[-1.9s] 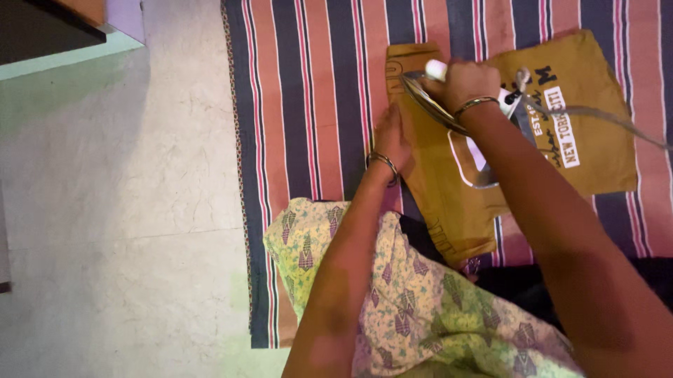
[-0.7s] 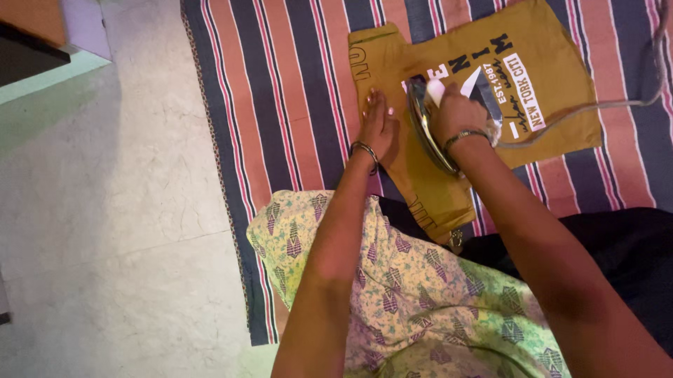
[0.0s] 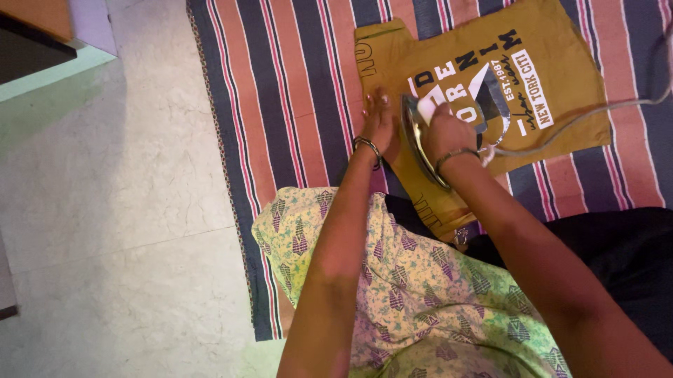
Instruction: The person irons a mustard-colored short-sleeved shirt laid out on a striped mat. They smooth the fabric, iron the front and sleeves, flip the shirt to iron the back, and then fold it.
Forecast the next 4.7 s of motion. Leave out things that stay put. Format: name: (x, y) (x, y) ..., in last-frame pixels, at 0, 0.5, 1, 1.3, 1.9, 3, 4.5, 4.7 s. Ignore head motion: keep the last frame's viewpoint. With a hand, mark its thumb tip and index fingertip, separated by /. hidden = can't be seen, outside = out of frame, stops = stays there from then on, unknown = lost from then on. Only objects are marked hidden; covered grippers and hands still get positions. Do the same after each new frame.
corded clothes iron: (435, 140) (429, 117) (434, 164) (428, 131) (470, 91) (499, 70) (537, 65) (552, 44)
left hand: (388, 100)/(381, 86) (389, 100)/(379, 89) (387, 98)/(379, 87) (388, 99)/(378, 88) (417, 120)/(399, 89) (422, 114)/(405, 80) (419, 121)/(404, 101) (419, 123)/(401, 104)
right hand: (427, 125)/(444, 116) (417, 96)/(441, 83) (423, 147)/(442, 141) (421, 112)/(440, 102) (473, 64)/(495, 54) (497, 45)/(523, 37) (536, 46)/(559, 32) (549, 17)/(584, 10)

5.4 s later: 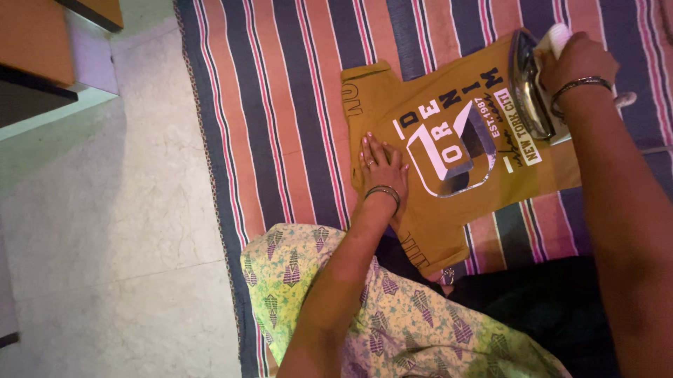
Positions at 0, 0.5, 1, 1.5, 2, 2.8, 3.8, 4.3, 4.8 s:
corded clothes iron: (545, 84) (554, 82) (570, 120) (575, 109) (576, 155) (553, 169) (494, 193) (535, 180) (591, 131)
left hand: (406, 164)/(387, 143) (416, 175)/(389, 134) (429, 193)/(394, 128) (428, 200)/(396, 126) (425, 200)/(398, 128) (427, 215)/(409, 142) (416, 165)/(400, 141) (411, 165)/(399, 143) (411, 173)/(397, 148)
right hand: (540, 57)/(574, 51) (551, 53)/(585, 48) (564, 94)/(601, 88) (574, 90)/(606, 78) (560, 167)/(570, 136) (539, 195)/(552, 171) (467, 216)/(475, 187) (504, 194)/(523, 170) (565, 121)/(606, 117)

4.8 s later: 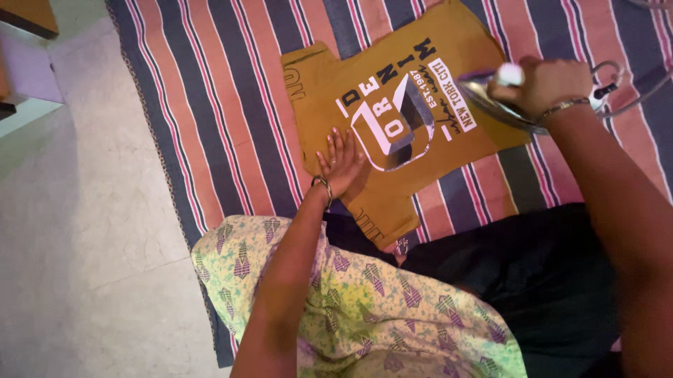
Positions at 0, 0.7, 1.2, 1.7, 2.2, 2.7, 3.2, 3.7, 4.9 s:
corded clothes iron: (515, 98) (494, 46) (529, 105) (518, 98) (482, 42) (516, 81) (632, 100) (653, 48) (584, 77)
mustard printed T-shirt: (403, 116) (403, 116) (403, 116) (403, 116) (403, 116) (403, 116) (403, 116) (403, 116) (393, 104)
left hand: (362, 156)/(348, 133) (366, 157)/(350, 133) (368, 156)/(349, 130) (377, 166)/(347, 131) (381, 184)/(346, 130) (383, 187)/(350, 127) (384, 189)/(351, 131) (375, 197)/(358, 148) (363, 184)/(372, 180)
right hand: (491, 90)/(528, 82) (480, 14)/(515, 16) (516, 73)/(551, 87) (504, 69)/(539, 80) (465, 11)/(501, 13) (501, 44)/(537, 57) (634, 54)/outside (644, 73)/outside (499, 123)/(502, 116)

